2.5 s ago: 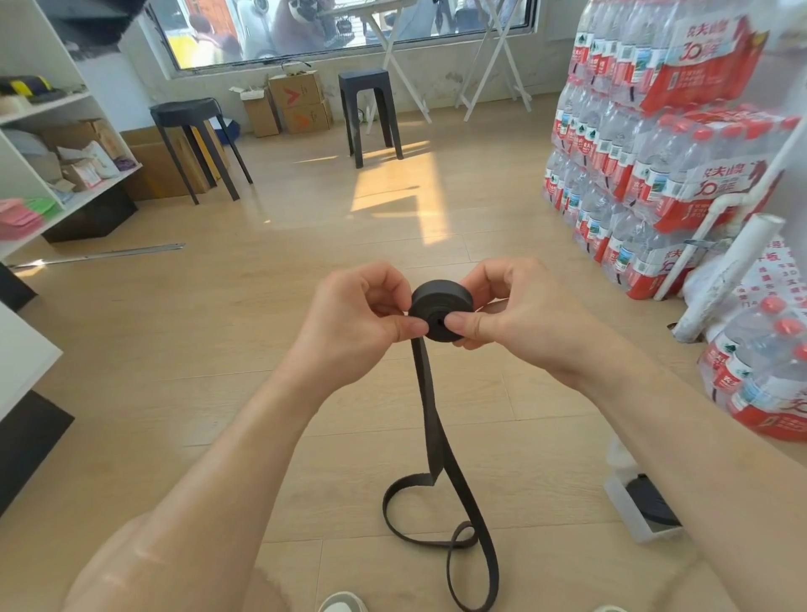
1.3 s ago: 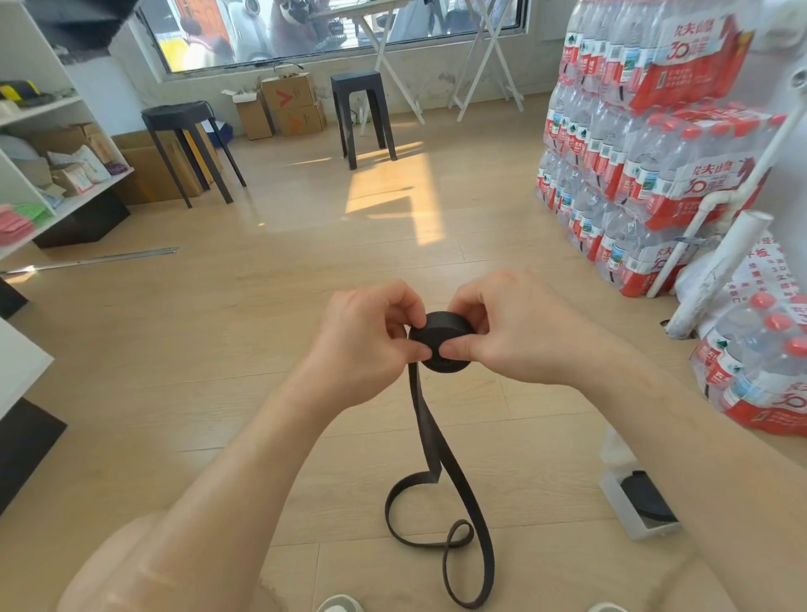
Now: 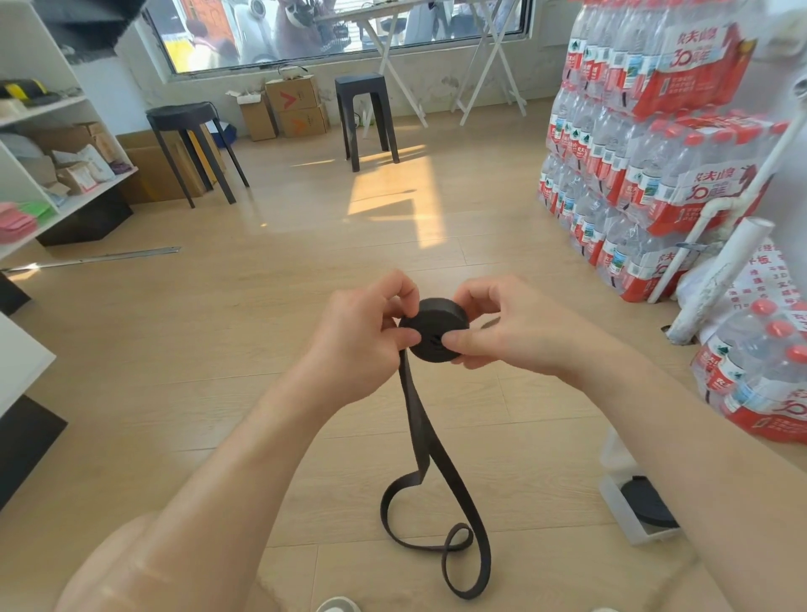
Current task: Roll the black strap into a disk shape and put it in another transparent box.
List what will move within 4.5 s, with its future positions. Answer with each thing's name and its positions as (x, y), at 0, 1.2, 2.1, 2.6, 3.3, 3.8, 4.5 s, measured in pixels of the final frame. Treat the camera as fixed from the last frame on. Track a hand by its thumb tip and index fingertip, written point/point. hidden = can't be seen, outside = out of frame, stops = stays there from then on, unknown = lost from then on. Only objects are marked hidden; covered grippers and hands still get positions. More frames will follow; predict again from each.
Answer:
black rubber strap: (435, 332) (439, 302) (425, 327) (438, 342) (439, 313) (433, 301) (438, 336)
left hand: (405, 334)/(408, 317) (413, 317)/(402, 289) (405, 333)/(411, 302) (427, 346)/(406, 329) (416, 317)/(400, 304) (413, 320)/(399, 286) (418, 342)/(408, 313)
right hand: (441, 339)/(444, 330) (446, 308)/(453, 299) (434, 342)/(429, 328) (439, 342)/(447, 331) (447, 315)/(454, 308) (445, 309)/(446, 298) (442, 331)/(437, 322)

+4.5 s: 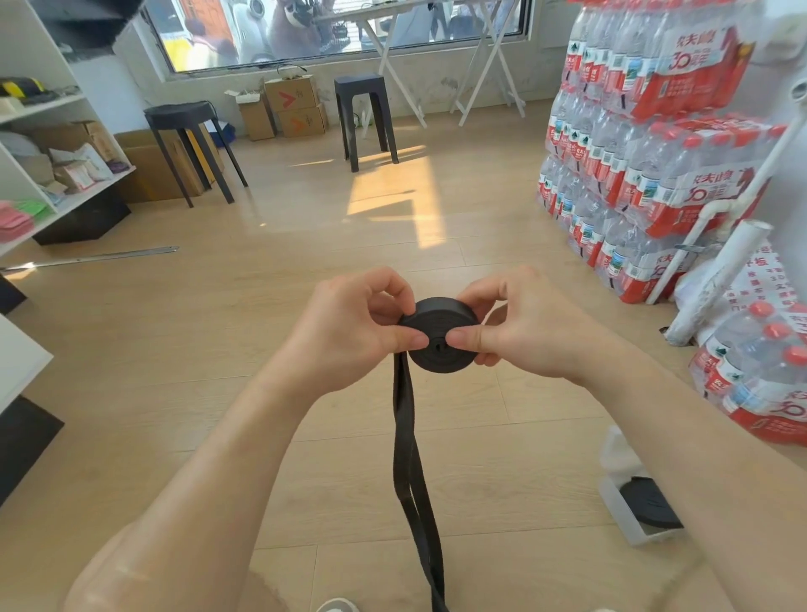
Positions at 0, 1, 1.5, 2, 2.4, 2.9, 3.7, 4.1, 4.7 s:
black rubber strap: (440, 337) (445, 294) (430, 351) (435, 329) (438, 317) (440, 302) (436, 330) (427, 351) (434, 329)
left hand: (421, 343)/(410, 314) (429, 318)/(403, 290) (404, 353)/(420, 321) (411, 326)/(400, 309) (397, 317)/(392, 300) (407, 306)/(390, 298) (406, 331)/(413, 307) (403, 340)/(423, 320) (406, 330)/(398, 308)
right hand: (445, 333)/(439, 324) (458, 293)/(450, 279) (435, 353)/(414, 308) (444, 329)/(455, 308) (449, 321)/(457, 303) (452, 310)/(461, 293) (451, 337)/(438, 295) (433, 355)/(414, 320) (446, 329)/(443, 299)

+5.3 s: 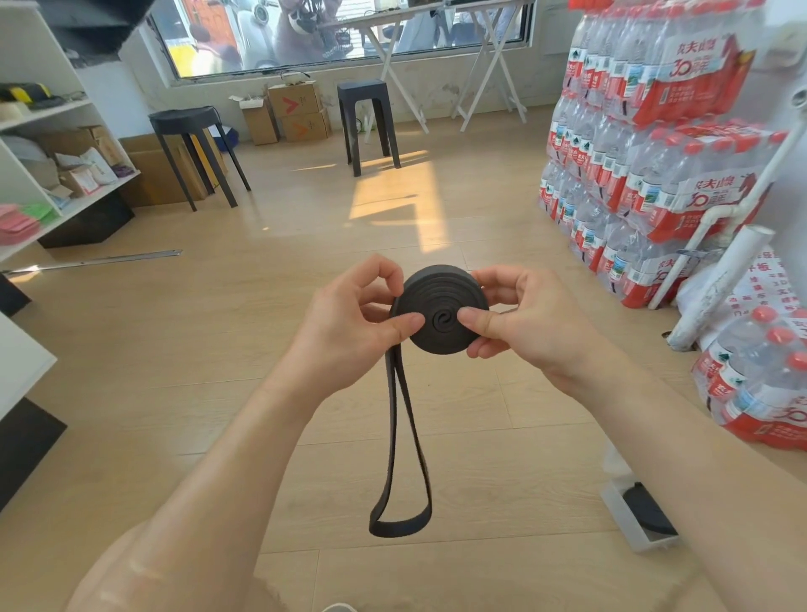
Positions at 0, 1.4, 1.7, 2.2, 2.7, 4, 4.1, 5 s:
black rubber strap: (440, 312) (439, 337) (445, 323) (429, 338) (430, 366) (432, 325) (433, 325) (440, 343)
left hand: (417, 317)/(399, 299) (407, 339)/(400, 316) (419, 319)/(397, 311) (396, 342)/(396, 316) (404, 357)/(406, 333) (397, 320)/(392, 300) (404, 318)/(396, 299) (415, 336)/(398, 323)
right hand: (458, 316)/(454, 288) (447, 336)/(446, 324) (455, 322)/(454, 307) (441, 344)/(441, 317) (430, 359)/(394, 311) (455, 312)/(433, 263) (457, 312)/(434, 262) (449, 329)/(442, 302)

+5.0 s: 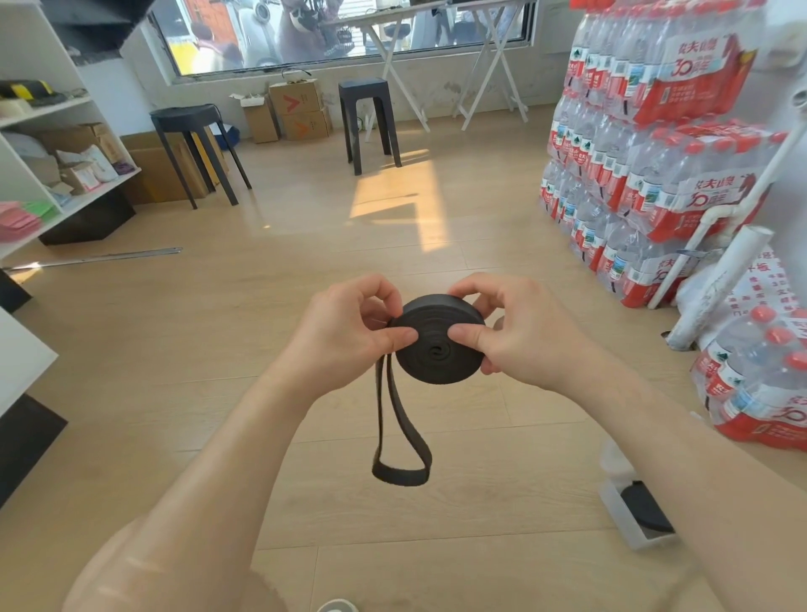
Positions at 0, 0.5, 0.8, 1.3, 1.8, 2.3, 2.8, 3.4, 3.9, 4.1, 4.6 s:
black rubber strap: (439, 339) (440, 326) (441, 314) (434, 310) (432, 363) (435, 343) (442, 327) (440, 308) (429, 356) (429, 365) (444, 326)
left hand: (414, 333)/(397, 320) (416, 318)/(392, 311) (412, 309)/(387, 307) (408, 318)/(388, 290) (410, 355)/(422, 329) (419, 329)/(400, 319) (412, 313)/(397, 301) (413, 315)/(413, 263) (399, 339)/(425, 298) (401, 345)/(427, 308) (403, 314)/(395, 303)
right hand: (448, 326)/(442, 299) (454, 310)/(451, 278) (460, 300)/(461, 272) (455, 300)/(459, 277) (436, 352)/(414, 312) (440, 336)/(443, 315) (455, 308)/(459, 286) (465, 295)/(466, 285) (443, 329)/(422, 286) (439, 351)/(417, 297) (457, 308)/(445, 266)

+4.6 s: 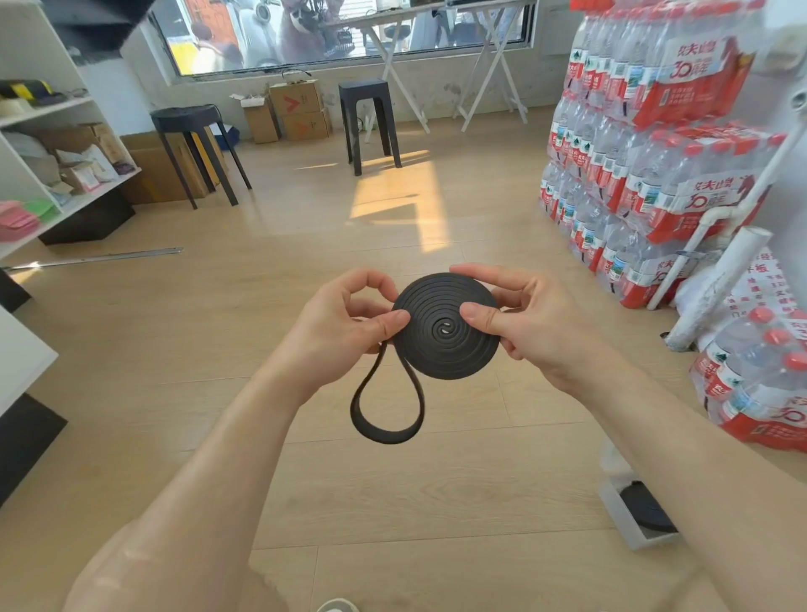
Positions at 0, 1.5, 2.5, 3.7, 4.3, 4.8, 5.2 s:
black rubber strap: (445, 326) (442, 292) (444, 374) (447, 331) (458, 310) (526, 356) (755, 383)
left hand: (404, 314)/(396, 302) (408, 306)/(406, 257) (410, 357)/(443, 325) (406, 290)/(396, 285) (409, 283)/(423, 262) (500, 347)/(540, 289) (716, 359)/(783, 311)
right hand: (458, 307)/(446, 266) (459, 297)/(475, 266) (448, 354)/(444, 348) (472, 311)/(463, 312) (484, 296)/(475, 302) (547, 314)/(528, 291) (780, 348)/(761, 300)

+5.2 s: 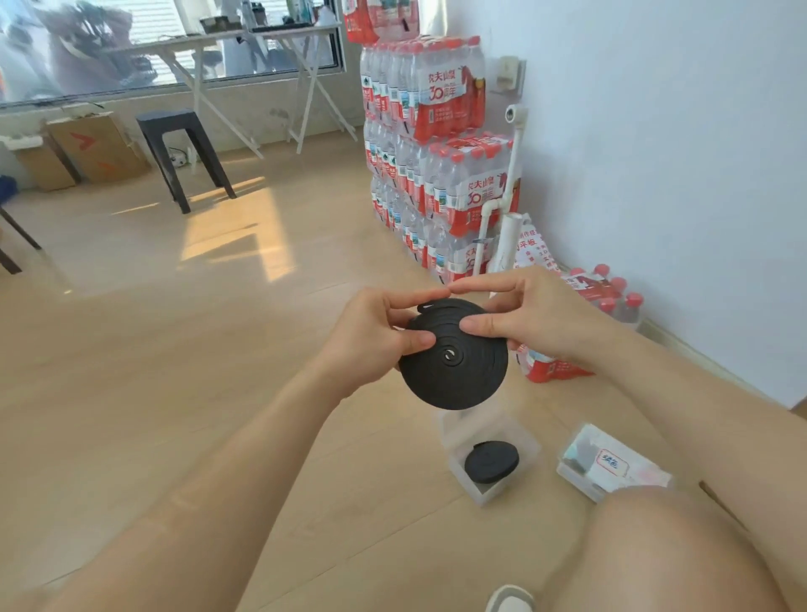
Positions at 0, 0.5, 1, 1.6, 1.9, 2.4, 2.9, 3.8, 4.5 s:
black rubber strap: (453, 355) (510, 431) (494, 447) (497, 454) (495, 457) (493, 457) (498, 450) (477, 446) (475, 447)
transparent plastic box with hinged lid: (487, 456) (487, 456) (487, 456) (487, 456) (474, 437) (472, 436) (474, 435) (472, 425) (473, 422)
left hand: (430, 341)/(452, 293) (495, 409)/(503, 387) (500, 462)/(484, 430) (496, 457)/(490, 431) (497, 456)/(489, 436) (498, 458)/(490, 439) (506, 452)/(491, 432) (473, 459)/(472, 433) (462, 460)/(468, 437)
right hand: (459, 322)/(442, 287) (515, 409)/(511, 394) (499, 433)/(503, 427) (503, 438)/(503, 438) (499, 434)/(505, 442) (510, 438)/(511, 440) (517, 434)/(521, 428) (498, 469)/(501, 453) (484, 461)/(475, 442)

